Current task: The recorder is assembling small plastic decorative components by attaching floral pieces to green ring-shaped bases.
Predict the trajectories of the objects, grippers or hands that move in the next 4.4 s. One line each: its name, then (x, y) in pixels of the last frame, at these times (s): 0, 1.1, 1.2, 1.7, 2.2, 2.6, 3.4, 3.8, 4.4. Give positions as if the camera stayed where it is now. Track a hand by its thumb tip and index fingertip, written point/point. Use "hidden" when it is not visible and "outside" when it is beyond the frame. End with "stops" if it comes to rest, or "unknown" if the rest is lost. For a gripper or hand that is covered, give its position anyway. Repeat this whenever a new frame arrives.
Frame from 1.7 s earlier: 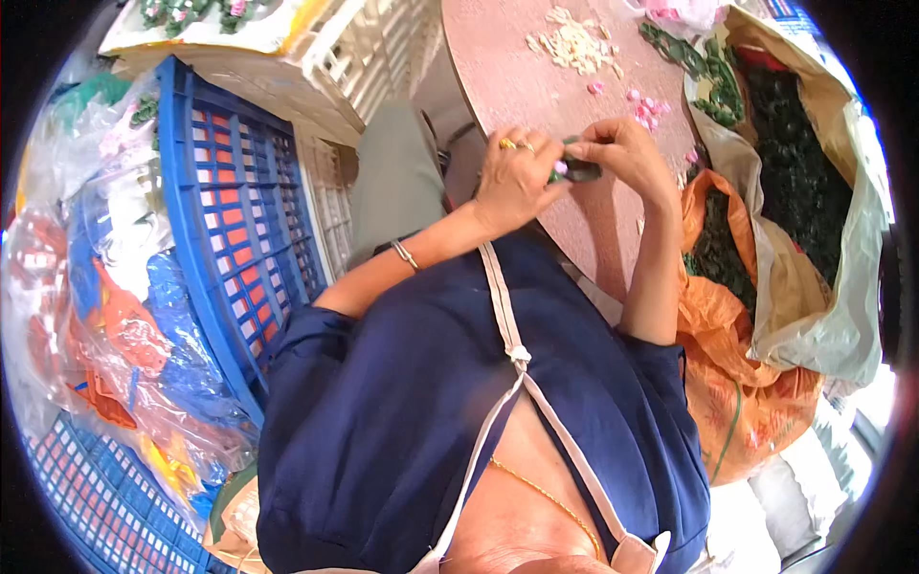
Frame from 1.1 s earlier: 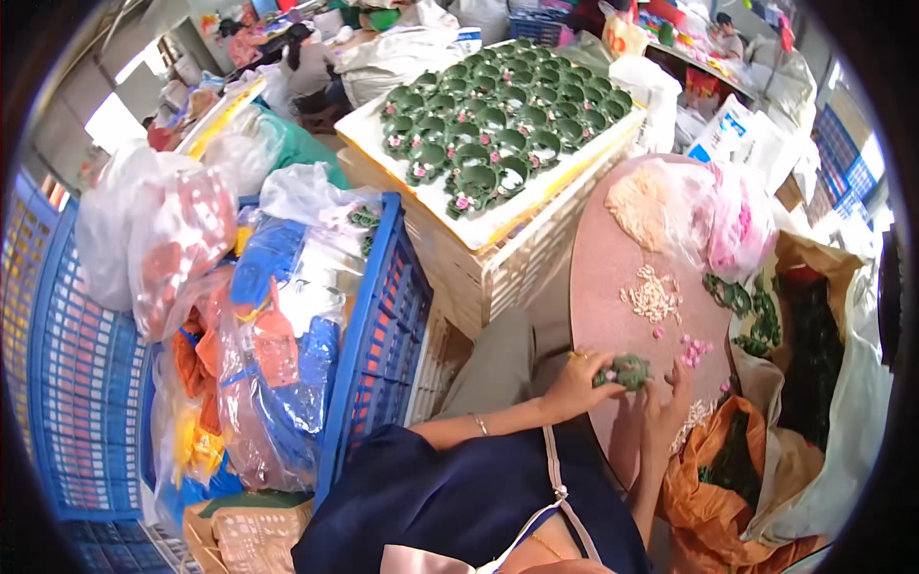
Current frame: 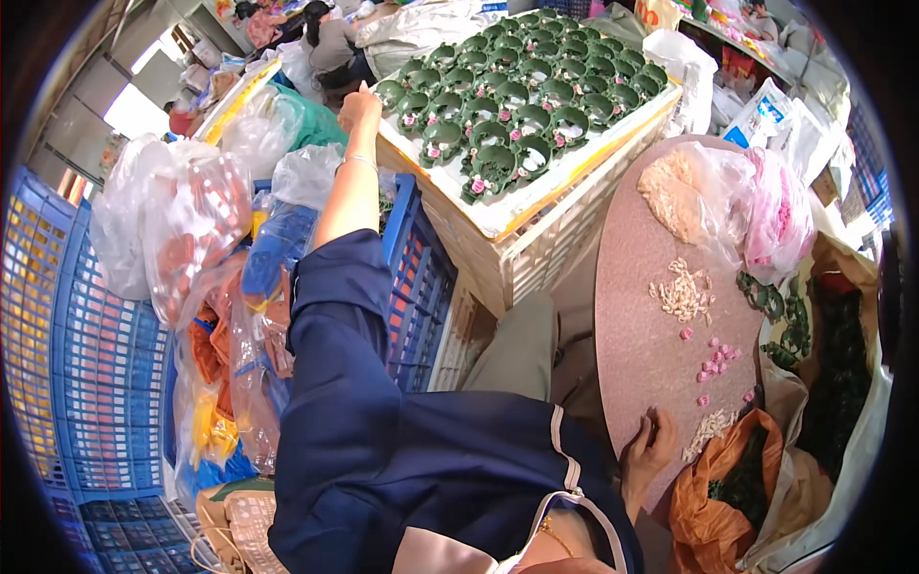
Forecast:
green plastic ring base: (751, 287) (751, 287) (751, 287) (748, 288) (682, 378) (670, 381) (676, 392) (670, 368) (688, 383)
small pink flower: (702, 400) (702, 400) (702, 400) (702, 400) (701, 400) (678, 401) (657, 392) (649, 370) (654, 379)
small pink flower: hidden hidden hidden hidden hidden hidden (703, 375) (703, 375) (700, 398)
left hand: (367, 83)/(357, 100) (660, 262)/(669, 259) (686, 308)/(701, 302) (726, 287)/(728, 277) (652, 377)/(654, 368) (638, 394)/(649, 364) (638, 404)/(651, 379) (640, 380)/(647, 357) (674, 344)/(683, 326)
right hand: (648, 421)/(657, 410) (646, 421)/(657, 415) (646, 420)/(656, 413) (645, 421)/(652, 415) (694, 411)/(707, 395) (665, 402)/(678, 396) (655, 397)/(667, 392) (697, 381)/(711, 371) (689, 395)/(698, 396)

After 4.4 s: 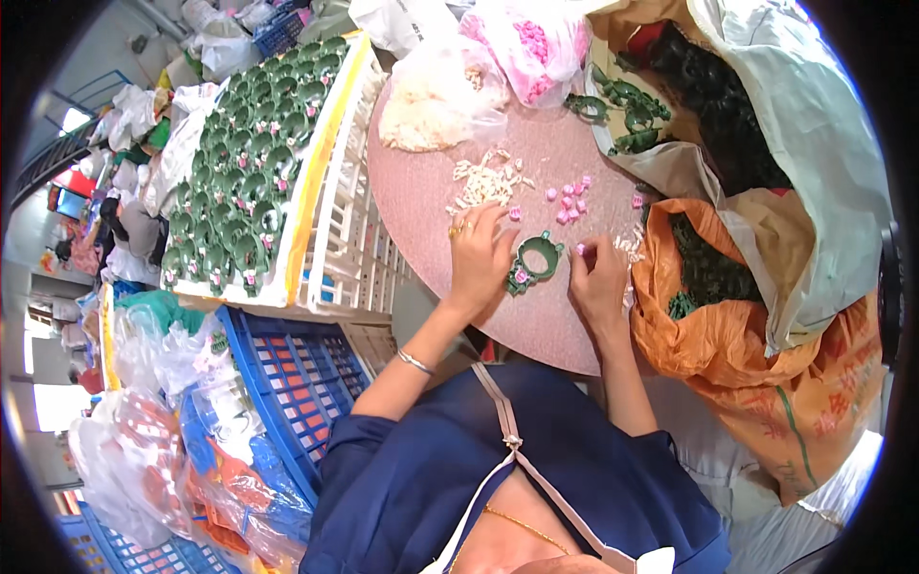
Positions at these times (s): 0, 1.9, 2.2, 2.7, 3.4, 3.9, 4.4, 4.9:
green plastic ring base: (586, 108) (462, 233) (483, 250) (490, 258) (485, 287) (497, 265) (497, 265) (464, 237)
small pink flower: (582, 250) (574, 236) (543, 255) (481, 278) (484, 290) (485, 284) (486, 286) (455, 252)
left hand: (511, 231)/(503, 211) (466, 258)/(457, 238) (481, 275)/(458, 248) (484, 288)/(450, 262) (492, 300)/(469, 268) (489, 295)/(466, 276) (492, 295)/(473, 275) (473, 263)/(437, 242)
right hand: (576, 252)/(585, 246) (573, 243)/(571, 234) (550, 256)/(549, 249) (502, 268)/(501, 256) (497, 272)/(480, 257) (495, 281)/(510, 267) (497, 279)/(509, 259) (629, 237)/(632, 217)

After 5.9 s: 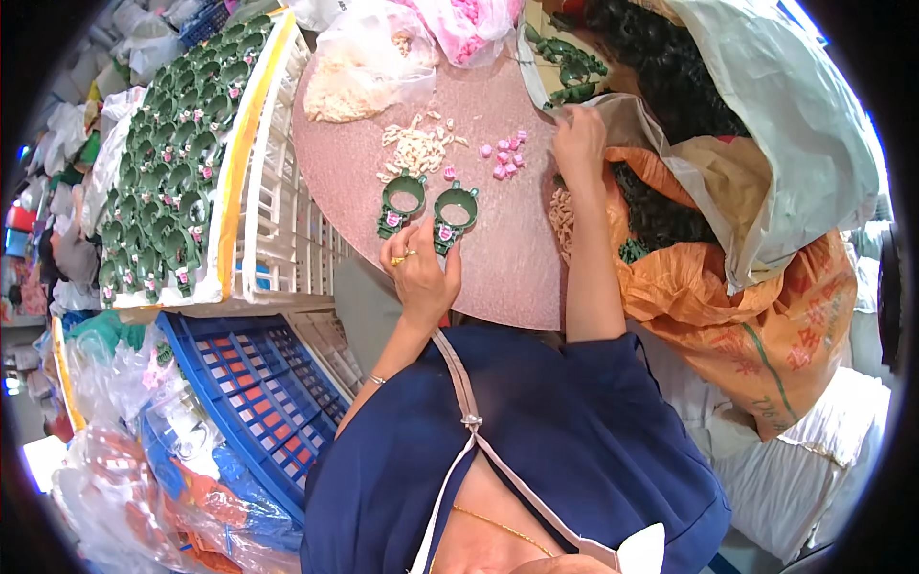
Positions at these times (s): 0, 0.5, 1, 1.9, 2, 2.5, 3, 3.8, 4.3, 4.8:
green plastic ring base: hidden hidden hidden (513, 224) (524, 220) (498, 244) (478, 238) (481, 232) stops
green plastic ring base: hidden hidden hidden (506, 195) (515, 181) (491, 206) (531, 218) (512, 226) stops
small pink flower: hidden hidden hidden hidden hidden hidden hidden (501, 200) (480, 244) (478, 251)
right hand: (561, 119)/(563, 109) (571, 95)/(565, 89) (570, 92)/(572, 79) (525, 248)/(522, 224) (529, 239)/(528, 219) (524, 261)/(524, 226) (551, 205)/(560, 186) (499, 205)/(504, 190) (496, 245)/(481, 223) (497, 257)/(472, 238)

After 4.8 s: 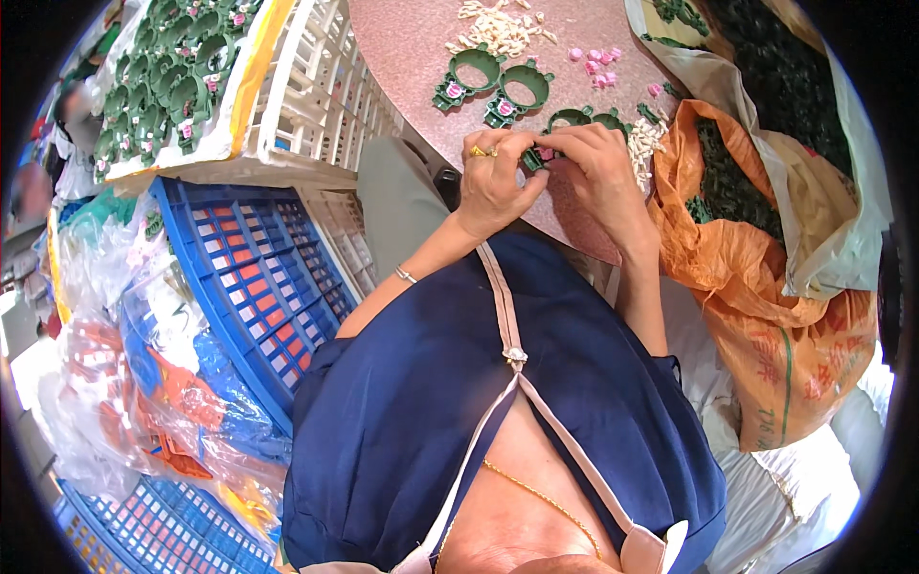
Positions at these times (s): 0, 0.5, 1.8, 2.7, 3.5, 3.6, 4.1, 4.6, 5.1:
green plastic ring base: (560, 135) (557, 128) (556, 132) (542, 122) stops
small pink flower: (546, 152) (544, 145) (543, 153) (523, 135) stops
small pink flower: hidden hidden hidden (609, 79) (609, 79) (609, 79) (601, 100) stops
left hand: (541, 170)/(533, 139) (533, 169)/(530, 141) (542, 171)/(534, 150) (537, 162)/(529, 129) (534, 161)/(528, 136) (535, 159)/(528, 134) (535, 162)/(527, 136) (537, 156)/(520, 124) (540, 155)/(522, 118)
right hand: (564, 165)/(545, 136) (542, 155)/(552, 146) (560, 143)/(571, 145) (600, 139)/(605, 142) (619, 100)/(623, 94) (615, 85)/(621, 77) (602, 87)/(609, 84) (656, 145)/(659, 140) (635, 142)/(641, 139)

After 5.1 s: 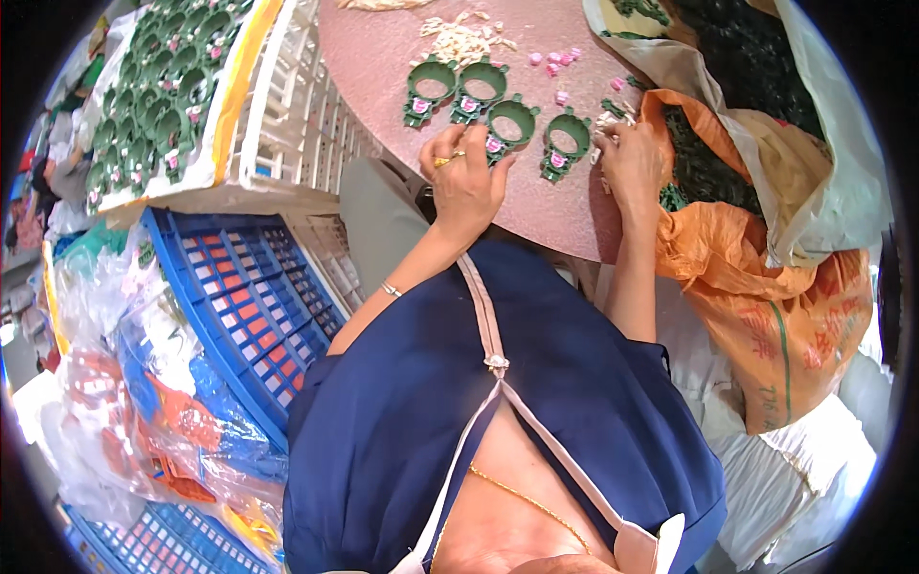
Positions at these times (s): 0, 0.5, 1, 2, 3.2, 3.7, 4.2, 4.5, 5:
green plastic ring base: (507, 128) (511, 133) (519, 136) (518, 135) (510, 130) (518, 129) (502, 124) (516, 128) (525, 135)
tiny cream plastic bud: hidden (602, 117) hidden hidden hidden (514, 149) (527, 146) (515, 147) hidden
left hand: (510, 161)/(487, 126) (508, 161)/(487, 130) (510, 169)/(491, 135) (508, 166)/(492, 136) (499, 166)/(485, 148) (499, 164)/(494, 156) (502, 154)/(478, 126) (503, 156)/(487, 131) (503, 161)/(496, 152)
right hand: (604, 138)/(609, 134) (600, 125)/(596, 118) (517, 148)/(523, 139) (519, 157)/(525, 149) (510, 154)/(522, 159) (510, 152)/(512, 162) (527, 155)/(534, 159) (520, 156)/(527, 160) (520, 157)/(528, 161)

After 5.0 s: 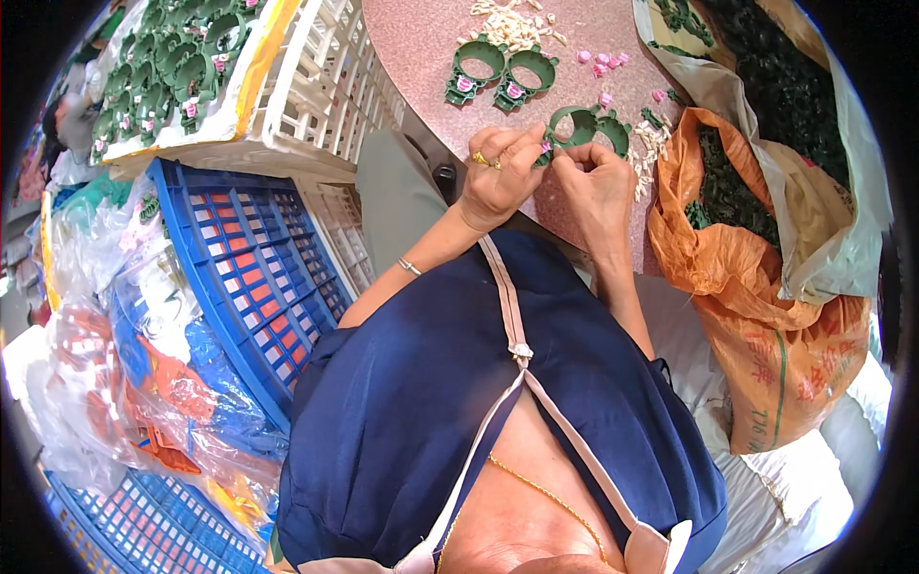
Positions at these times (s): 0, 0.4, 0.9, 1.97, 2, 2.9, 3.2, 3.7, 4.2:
green plastic ring base: (567, 131) (558, 122) (554, 130) (556, 127) (557, 127) (550, 139) (554, 134) (548, 133) (546, 146)
left hand: (540, 153)/(538, 143) (539, 155)/(524, 125) (547, 161)/(531, 127) (546, 151)/(531, 119) (546, 150)/(531, 119) (545, 160)/(534, 125) (548, 161)/(534, 126) (537, 161)/(530, 133) (542, 170)/(526, 126)
right hand: (559, 152)/(565, 157) (562, 141)/(585, 138) (562, 129)/(585, 123) (580, 46)/(581, 42) (581, 47)/(581, 41) (566, 144)/(554, 123) (566, 136)/(560, 123) (552, 141)/(549, 134) (555, 144)/(551, 134)

